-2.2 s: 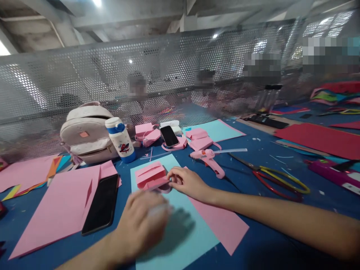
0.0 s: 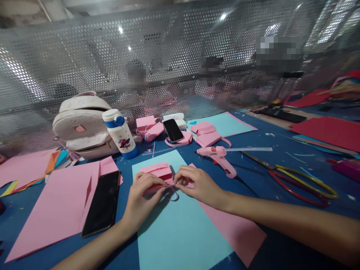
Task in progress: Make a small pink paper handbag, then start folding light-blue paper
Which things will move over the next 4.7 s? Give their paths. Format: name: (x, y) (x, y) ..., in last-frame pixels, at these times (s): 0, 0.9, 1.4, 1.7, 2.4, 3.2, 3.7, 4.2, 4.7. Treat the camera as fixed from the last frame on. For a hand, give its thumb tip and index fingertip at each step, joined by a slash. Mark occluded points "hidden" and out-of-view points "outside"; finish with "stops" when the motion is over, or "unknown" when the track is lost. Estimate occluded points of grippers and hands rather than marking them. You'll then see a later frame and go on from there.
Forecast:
left hand: (166, 185)/(167, 187) (165, 186)/(166, 188) (164, 187)/(166, 189) (165, 188)/(165, 188) (164, 192)/(165, 196) (166, 192)/(166, 197) stops
right hand: (177, 184)/(176, 185) (175, 185)/(176, 186) (175, 186)/(174, 187) (174, 187)/(175, 188) (177, 186)/(177, 188) (175, 191)/(175, 190) (175, 190)/(175, 193) stops

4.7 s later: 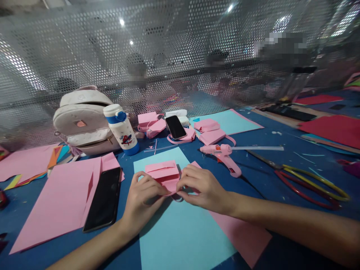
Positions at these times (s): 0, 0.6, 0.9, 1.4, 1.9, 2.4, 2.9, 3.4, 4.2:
pink paper handbag: (164, 177) (165, 177) (165, 177) (165, 177) (166, 171) (163, 173) (155, 174) stops
pink hot glue gun: (222, 152) (222, 152) (222, 152) (222, 152) (222, 152) (222, 152) (222, 152) (220, 154) (206, 169)
left hand: (169, 192)/(169, 196) (170, 191)/(169, 196) (170, 190)/(170, 195) (169, 190)/(170, 194) (158, 181)/(156, 177) (145, 174)/(147, 179) (155, 182)/(158, 185) (155, 180)/(154, 188) (154, 181)/(157, 186)
right hand: (178, 189)/(178, 191) (178, 189)/(180, 192) (177, 189)/(179, 191) (178, 187)/(180, 191) (183, 176)/(183, 180) (182, 175)/(185, 164) (225, 195)/(224, 198) (228, 169)/(227, 165) (203, 180)/(213, 198)

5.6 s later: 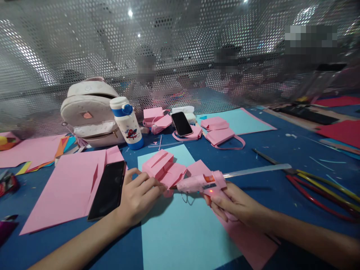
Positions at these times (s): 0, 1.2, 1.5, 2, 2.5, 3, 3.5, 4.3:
pink hot glue gun: (209, 184) (210, 181) (212, 179) (214, 175) (215, 173) (217, 172) (218, 169) (220, 169)
right hand: (207, 194)/(206, 204) (210, 187)/(225, 212) (212, 185)/(225, 210) (212, 177)/(224, 205) unknown

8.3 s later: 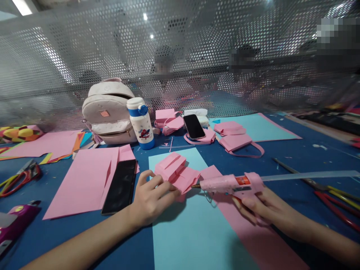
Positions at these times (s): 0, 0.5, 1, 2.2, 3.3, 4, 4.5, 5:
pink hot glue gun: (238, 185) (235, 188) (235, 187) (240, 181) (240, 178) stops
right hand: (236, 195)/(250, 218) (234, 199)/(250, 220) (233, 198)/(253, 221) (239, 190)/(255, 213) (240, 187)/(256, 210) (240, 188)/(256, 209) (240, 184)/(244, 203) (241, 185)/(244, 205)

